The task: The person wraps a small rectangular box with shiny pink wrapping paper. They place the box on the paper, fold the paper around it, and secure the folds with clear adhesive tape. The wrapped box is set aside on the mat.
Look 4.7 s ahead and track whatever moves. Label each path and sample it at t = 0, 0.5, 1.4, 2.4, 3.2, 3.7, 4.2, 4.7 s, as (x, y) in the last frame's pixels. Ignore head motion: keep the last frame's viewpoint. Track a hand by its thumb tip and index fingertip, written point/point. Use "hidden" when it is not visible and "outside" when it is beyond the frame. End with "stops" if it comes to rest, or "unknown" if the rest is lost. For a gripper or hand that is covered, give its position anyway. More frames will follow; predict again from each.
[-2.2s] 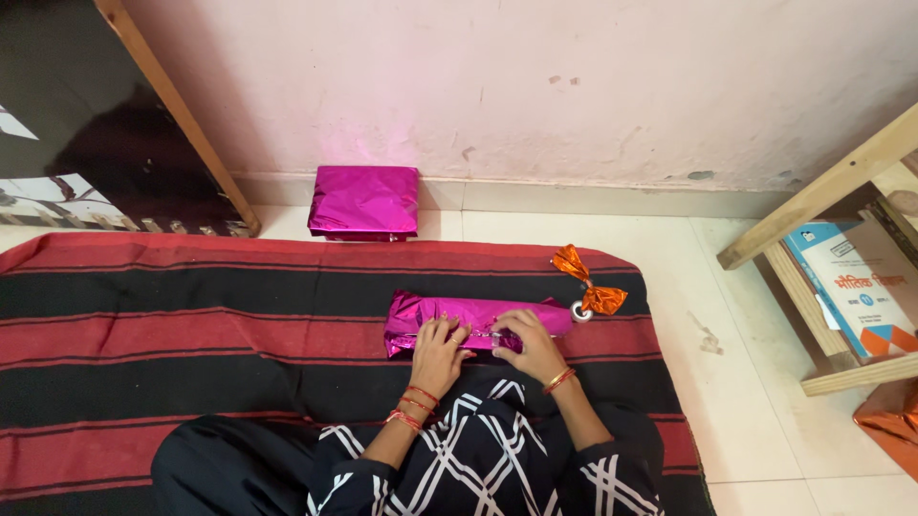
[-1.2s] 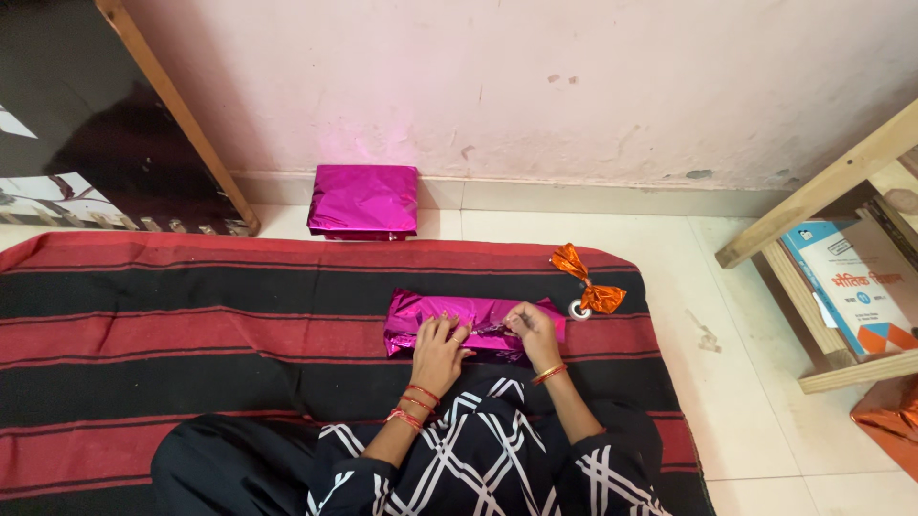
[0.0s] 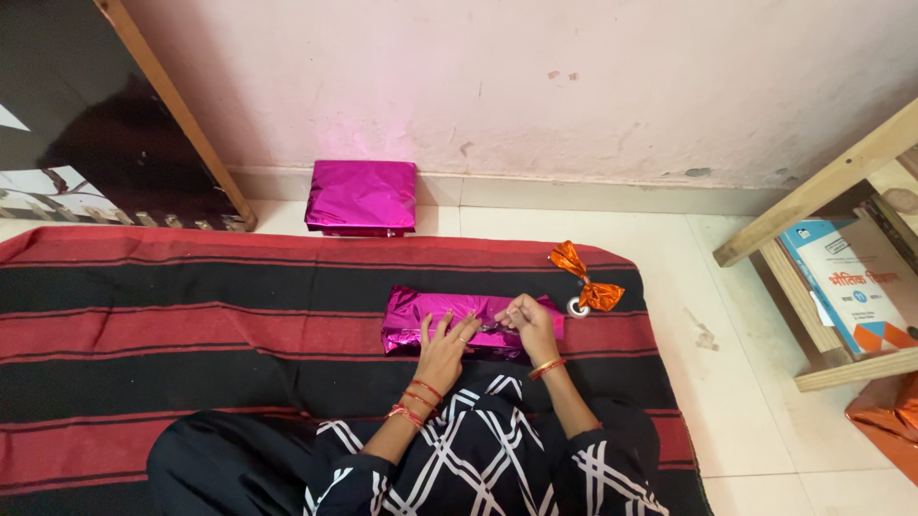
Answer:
left hand: (457, 348)/(478, 321) (462, 348)/(481, 323) (456, 351)/(483, 330) (470, 324)/(469, 319) (476, 327)/(470, 324) stops
right hand: (510, 306)/(508, 313) (527, 299)/(522, 304) (526, 290)/(525, 295) (483, 308)/(483, 305) (495, 305)/(491, 310) (506, 300)/(501, 304) (495, 310)/(494, 315) (496, 310)/(494, 316)

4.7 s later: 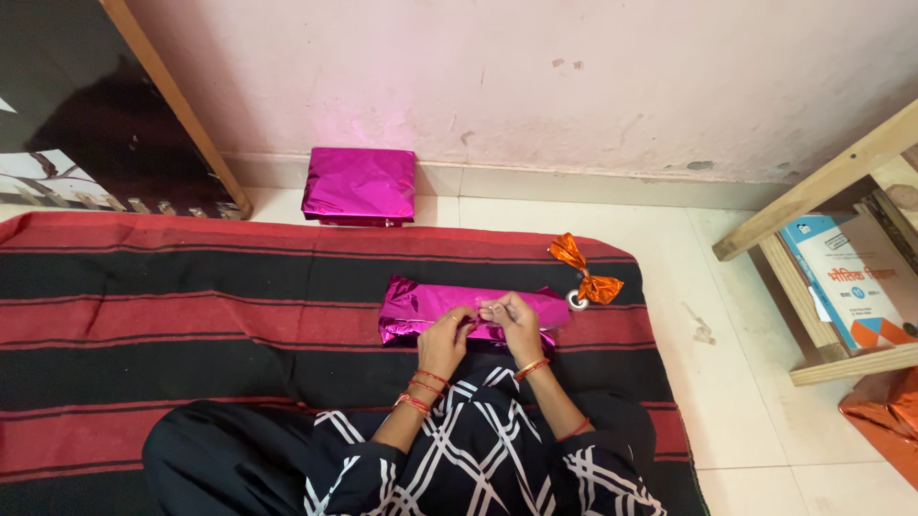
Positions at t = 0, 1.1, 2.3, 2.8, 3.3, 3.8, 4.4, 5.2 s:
left hand: (472, 324)/(470, 312) (474, 327)/(473, 302) (477, 338)/(472, 317) (474, 337)/(470, 321) (475, 338)/(469, 320) (480, 341)/(469, 320) (476, 340)/(473, 276) (467, 340)/(482, 321)
right hand: (496, 304)/(493, 310) (499, 313)/(496, 314) (494, 333)/(498, 325) (490, 350)/(493, 339) (492, 345)/(493, 328) (487, 340)/(495, 333) (501, 330)/(501, 307) (507, 297)/(508, 300)

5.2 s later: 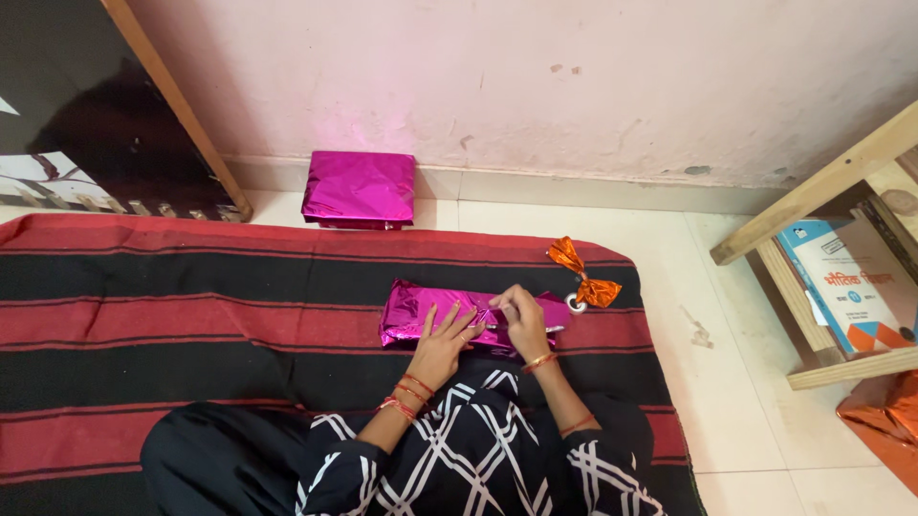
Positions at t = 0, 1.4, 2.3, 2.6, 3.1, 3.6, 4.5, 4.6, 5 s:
long box wrapped in shiny pink paper: (470, 317) (473, 319) (471, 319) (471, 320) (473, 321) (471, 323) (433, 293) stops
left hand: (466, 345)/(481, 326) (453, 350)/(475, 328) (460, 351)/(487, 319) (463, 349)/(488, 321) (471, 352)/(484, 325) (474, 362)/(478, 284) (432, 313)/(431, 304) (424, 311)/(435, 306) (427, 312)/(439, 306)
right hand: (505, 302)/(506, 306) (503, 322)/(504, 322) (489, 367)/(491, 358) (490, 357)/(500, 335) (492, 361)/(503, 322) (523, 323)/(545, 312) (512, 322)/(513, 310) (521, 314)/(523, 298) (504, 320)/(505, 293)

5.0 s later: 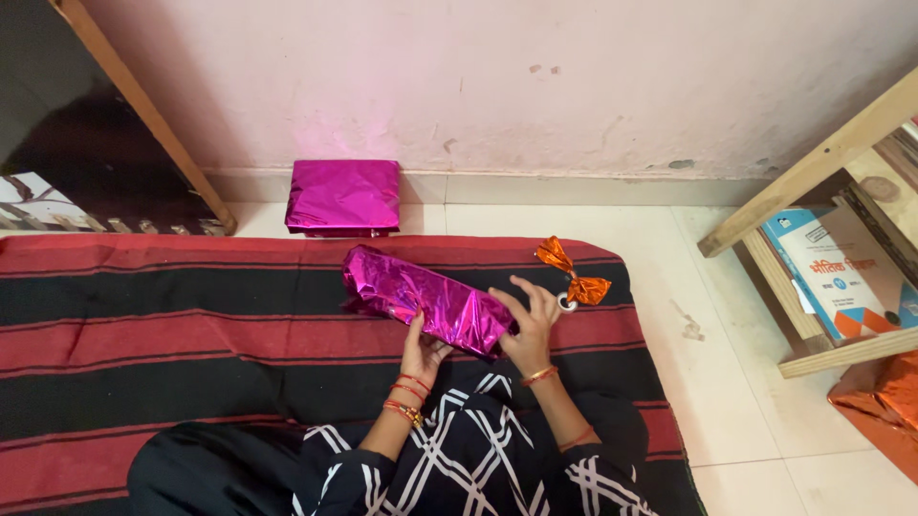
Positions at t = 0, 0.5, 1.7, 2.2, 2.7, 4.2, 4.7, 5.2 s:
long box wrapped in shiny pink paper: (427, 301) (426, 302) (449, 320) (304, 224) (332, 251) (368, 293) stops
small piece of clear tape: hidden (526, 302) (504, 323) (524, 320) (517, 320) hidden hidden hidden
left hand: (418, 316)/(430, 310) (410, 316)/(427, 311) (432, 334)/(417, 287) (309, 252)/(318, 231) (326, 274)/(336, 255) (360, 314)/(370, 299) stops
right hand: (493, 322)/(493, 294) (528, 304)/(534, 301) (506, 325)/(509, 326) (528, 313)/(526, 323) (521, 314)/(518, 322) (511, 465)/(465, 450) (504, 505)/(417, 503) (469, 306)/(468, 283)

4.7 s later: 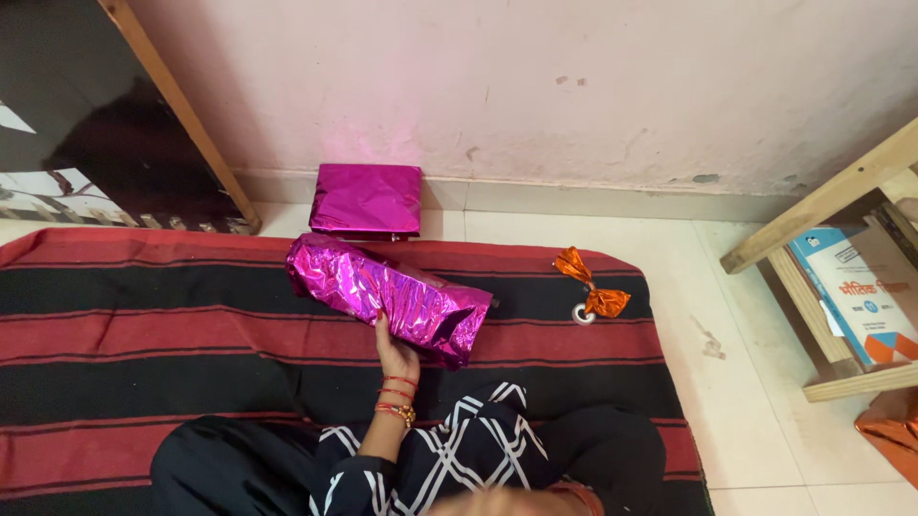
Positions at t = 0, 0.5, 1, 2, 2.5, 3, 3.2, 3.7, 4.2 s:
long box wrapped in shiny pink paper: (390, 297) (392, 299) (413, 300) (424, 307) (414, 304) (415, 302) (455, 311) (488, 315) (490, 315)
left hand: (379, 317)/(389, 302) (375, 318)/(388, 299) (397, 316)/(414, 301) (405, 316)/(419, 302) (391, 314)/(406, 299) (375, 320)/(408, 296) (406, 326)/(452, 304) (447, 345)/(517, 348) (482, 352)/(449, 323)
right hand: outside/(433, 510) (487, 314)/(487, 291) (494, 306)/(506, 275) (491, 320)/(476, 298) (490, 316)/(489, 313) (477, 333)/(498, 270) (466, 355)/(483, 283) (505, 356)/(510, 294) (501, 356)/(508, 294)

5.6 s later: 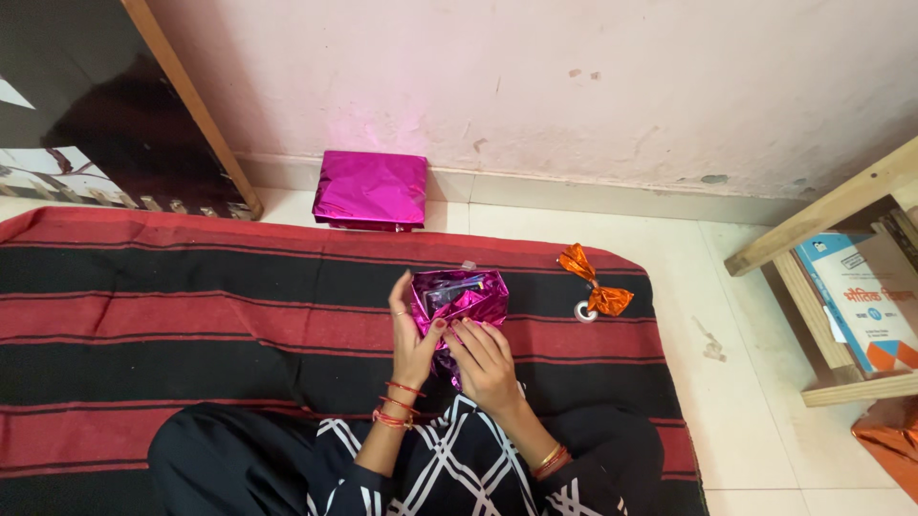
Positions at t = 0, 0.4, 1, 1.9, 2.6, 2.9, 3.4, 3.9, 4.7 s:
small piece of clear tape: (469, 265) (462, 269) (479, 247) (487, 271) stops
left hand: (449, 315)/(408, 273) (463, 299)/(456, 295) (489, 301)/(491, 299) (443, 309)/(438, 295) (448, 323)/(442, 316) (455, 330)/(456, 308) (480, 350)/(489, 314) (504, 358)/(502, 309) (500, 360)/(483, 303)
right hand: (459, 352)/(448, 330) (457, 360)/(448, 342) (465, 354)/(456, 334) (441, 355)/(449, 316) (449, 352)/(451, 309) (464, 346)/(461, 310) (503, 311)/(497, 290) (521, 299)/(516, 285) (505, 311)/(521, 280)

